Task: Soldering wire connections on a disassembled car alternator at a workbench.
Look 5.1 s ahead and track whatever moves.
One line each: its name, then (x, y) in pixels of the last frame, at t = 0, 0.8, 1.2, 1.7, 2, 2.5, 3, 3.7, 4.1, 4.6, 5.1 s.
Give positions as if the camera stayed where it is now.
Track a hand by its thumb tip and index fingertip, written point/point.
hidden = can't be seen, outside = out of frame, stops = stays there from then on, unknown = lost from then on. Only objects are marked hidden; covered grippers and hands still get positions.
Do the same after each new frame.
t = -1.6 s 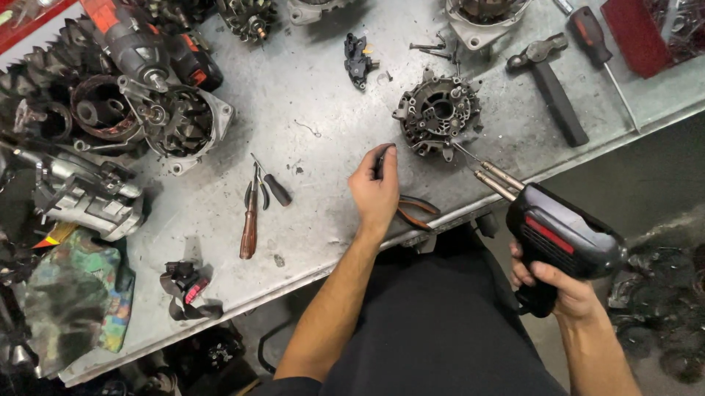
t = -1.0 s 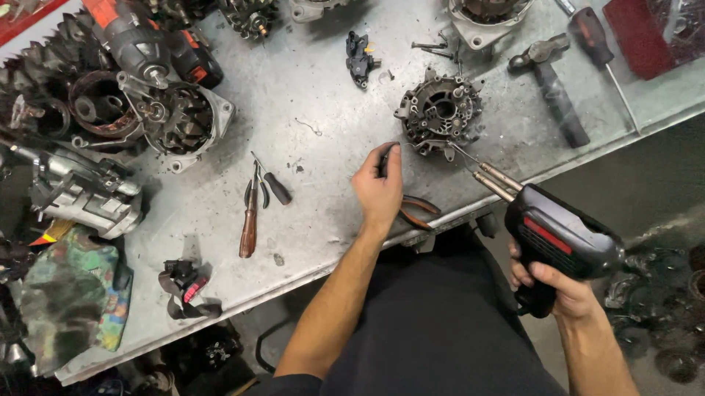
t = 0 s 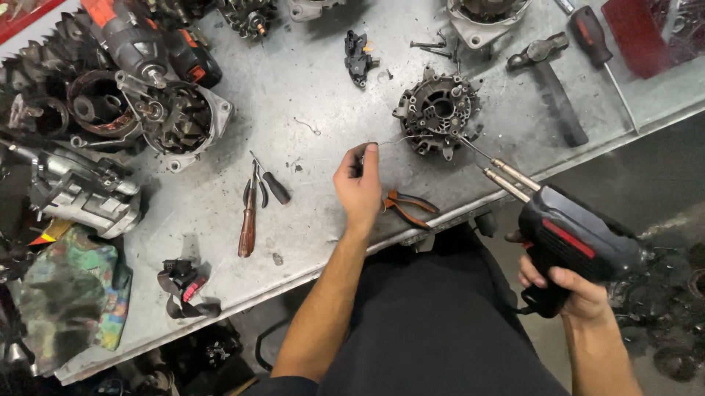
black soldering gun with red label: (573, 239) (590, 238) (584, 236) (564, 235) (561, 235) (555, 233) stops
thin solder wire: (365, 152) (379, 120) (378, 159) (370, 163) (374, 164) (381, 161) stops
left hand: (370, 148)/(375, 149) (412, 139)/(382, 123) (385, 159)/(386, 164) (376, 161)/(377, 159) (383, 160)/(384, 159) (389, 157)/(388, 155) stops
right hand: (557, 275)/(527, 234) (574, 272)/(542, 236) (566, 270)/(540, 232) (545, 271)/(524, 233) (539, 274)/(521, 236) (536, 271)/(516, 234) (537, 272)/(516, 229) (534, 269)/(515, 228) (536, 270)/(515, 235) stops

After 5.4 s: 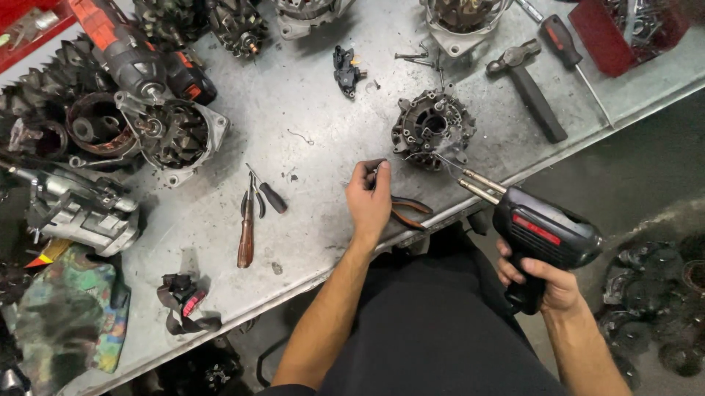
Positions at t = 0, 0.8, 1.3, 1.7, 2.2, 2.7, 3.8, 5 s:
right hand: (527, 267)/(505, 234) (529, 265)/(515, 221) (530, 264)/(514, 221) (529, 263)/(511, 223) stops

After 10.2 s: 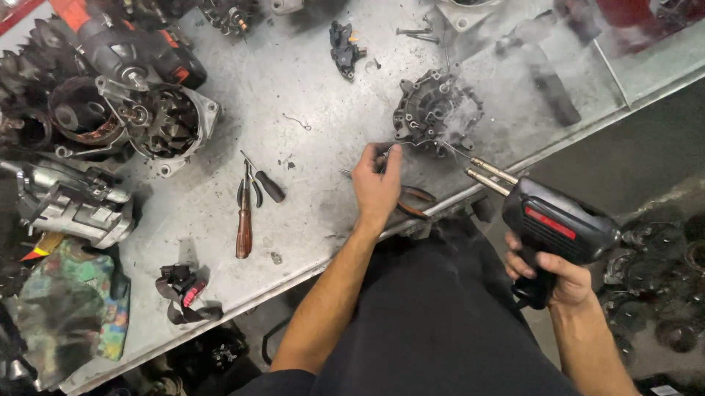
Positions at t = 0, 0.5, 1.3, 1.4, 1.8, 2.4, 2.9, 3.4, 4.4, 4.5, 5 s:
black soldering gun with red label: (554, 222) (568, 234) (543, 237) (544, 238) (545, 234) (546, 230) (550, 229) (571, 226) (589, 219) (589, 220) (584, 230)
thin solder wire: (389, 152) (357, 154) (376, 157) (377, 157) (381, 153) (387, 152) (386, 151) (326, 144) (303, 152) (303, 152) (327, 130)
left hand: (396, 147)/(396, 152) (362, 150)/(365, 153) (384, 154)/(386, 157) (385, 154)/(386, 158) (390, 150)/(390, 154) (394, 148)/(394, 152) (393, 147)/(393, 153) (326, 143)/(328, 143) (432, 164)/(392, 95) (435, 174)/(387, 103) (339, 145)/(329, 146)
right hand: (541, 259)/(520, 222) (544, 269)/(522, 232) (519, 271)/(505, 252) (521, 272)/(508, 246) (521, 266)/(507, 252) (526, 266)/(516, 228) (532, 266)/(513, 232) (549, 261)/(531, 242) (561, 252)/(539, 215) (562, 253)/(543, 213) (561, 264)/(536, 229)

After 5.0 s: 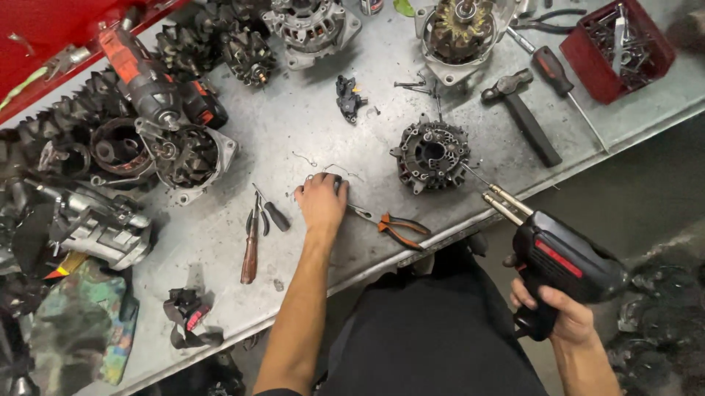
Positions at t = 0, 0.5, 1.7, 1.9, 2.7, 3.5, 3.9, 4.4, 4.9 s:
black soldering gun with red label: (562, 259) (576, 265) (495, 187) stops
thin solder wire: (334, 171) (326, 165) (320, 161) (323, 160) (307, 187) stops
orange-handled needle-nose pliers: (389, 224) (389, 224) (389, 224) (389, 224) (369, 223) (451, 243) (458, 235) (457, 235) (428, 233)
left hand: (345, 183)/(336, 185) (325, 168)/(320, 155) (318, 172)/(313, 166) (319, 173)/(313, 166) (351, 204)/(347, 198) (415, 211)/(413, 133) (422, 210)/(422, 130) (427, 210)/(423, 133) (427, 193)/(417, 131)
right hand: (546, 292)/(522, 259) (555, 295)/(537, 257) (519, 205)/(501, 159) (523, 207)/(506, 154) (393, 260)/(377, 223) (448, 260)/(441, 243) (451, 250)/(456, 230) (452, 248)/(455, 231) (410, 241)/(416, 234)

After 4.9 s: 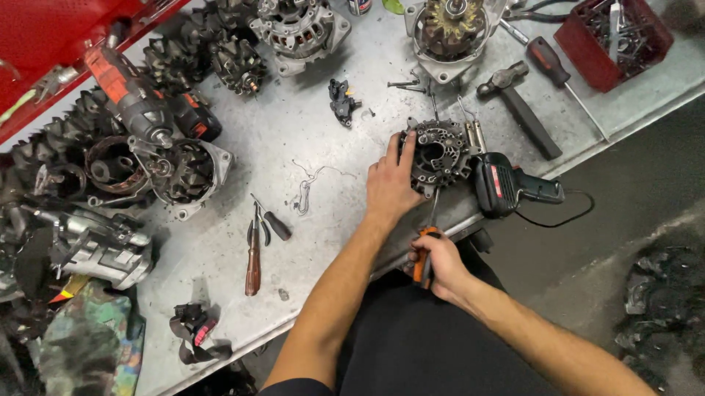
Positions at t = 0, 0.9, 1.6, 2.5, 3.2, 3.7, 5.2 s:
orange-handled needle-nose pliers: (428, 233) (497, 206) (493, 188) (469, 235) (475, 226) (478, 235) (462, 234)
left hand: (426, 194)/(412, 132) (443, 201)/(416, 136) (440, 201)/(414, 134) (426, 208)/(420, 134) (426, 206)/(418, 134) (428, 208)/(421, 136) (432, 202)/(420, 135)
right hand: (411, 242)/(416, 235) (518, 223)/(509, 190) (514, 196)/(503, 174) (463, 246)/(452, 250) (468, 234)/(471, 239) (470, 250)/(464, 246) (459, 238)/(449, 244)

